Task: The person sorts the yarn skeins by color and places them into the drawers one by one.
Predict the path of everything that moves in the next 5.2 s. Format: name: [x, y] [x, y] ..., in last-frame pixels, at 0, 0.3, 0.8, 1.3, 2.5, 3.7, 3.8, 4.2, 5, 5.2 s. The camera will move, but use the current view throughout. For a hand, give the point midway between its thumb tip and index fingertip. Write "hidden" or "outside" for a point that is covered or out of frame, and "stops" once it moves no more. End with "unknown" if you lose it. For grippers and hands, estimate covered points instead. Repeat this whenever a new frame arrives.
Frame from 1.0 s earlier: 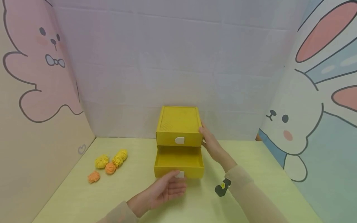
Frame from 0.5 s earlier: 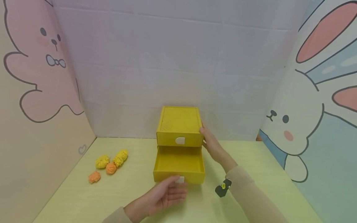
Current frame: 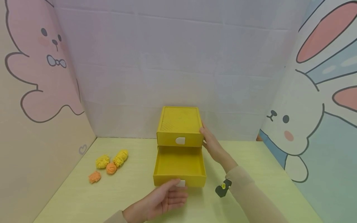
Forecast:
long yellow yarn skein: [121, 158] [121, 158] [121, 158] [121, 158] [121, 158] [130, 150] [131, 148] [141, 144] [174, 151] [182, 153]
left hand: [182, 184] [183, 186] [180, 188] [159, 193] [124, 152] [131, 150] [133, 148] [142, 145] [175, 153] [182, 155]

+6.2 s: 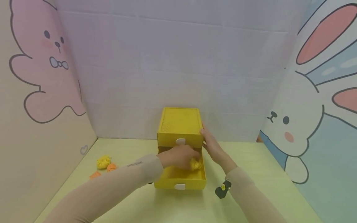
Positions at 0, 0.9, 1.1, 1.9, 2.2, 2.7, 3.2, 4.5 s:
round yellow yarn skein: [104, 163] [104, 163] [104, 163] [104, 163] [104, 163] [104, 163] [104, 162] [126, 147]
left hand: [195, 165] [190, 162] [182, 155] [138, 146] [121, 147] [104, 153] [107, 158] [130, 146]

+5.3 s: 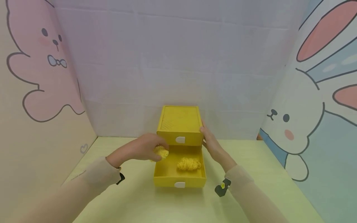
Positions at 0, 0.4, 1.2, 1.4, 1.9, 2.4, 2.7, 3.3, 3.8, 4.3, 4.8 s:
round yellow yarn skein: [161, 152] [169, 159] [171, 162] [170, 163] [167, 159] stops
left hand: [162, 154] [171, 159] [173, 163] [173, 163] [172, 156] [176, 169] [177, 178] [183, 200] [183, 193] [182, 186] [181, 176]

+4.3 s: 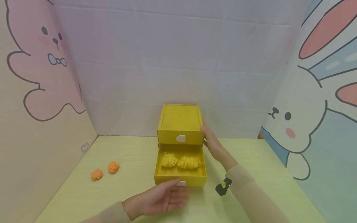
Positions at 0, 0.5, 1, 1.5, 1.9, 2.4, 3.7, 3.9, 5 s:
yellow middle drawer: [180, 167] [180, 163] [180, 157] [180, 154] [180, 153] stops
left hand: [183, 185] [182, 175] [183, 166] [183, 159] [183, 156] [183, 153] [181, 157] [181, 159] [181, 163]

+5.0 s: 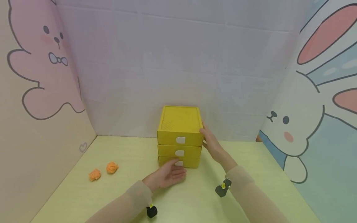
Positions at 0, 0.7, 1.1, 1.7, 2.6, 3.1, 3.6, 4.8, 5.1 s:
yellow bottom drawer: [179, 162] [179, 162] [179, 162] [179, 163] [179, 167] [178, 170] [179, 173] [179, 178] [179, 178]
left hand: [180, 164] [181, 165] [181, 165] [181, 165] [180, 173] [180, 179] [180, 185] [182, 197] [182, 198]

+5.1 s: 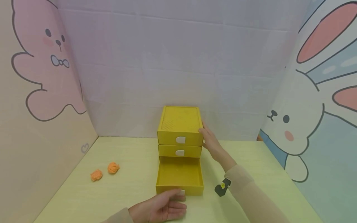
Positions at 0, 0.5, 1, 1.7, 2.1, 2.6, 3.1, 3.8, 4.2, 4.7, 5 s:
round orange yarn skein: [113, 168] [113, 168] [113, 168] [113, 168] [113, 168] [116, 168] [126, 164] [159, 161] [174, 166] [187, 173] [191, 174]
left hand: [183, 197] [180, 194] [154, 161] [117, 153] [110, 163] [117, 167] [127, 164] [159, 163] [174, 168] [187, 174] [189, 174]

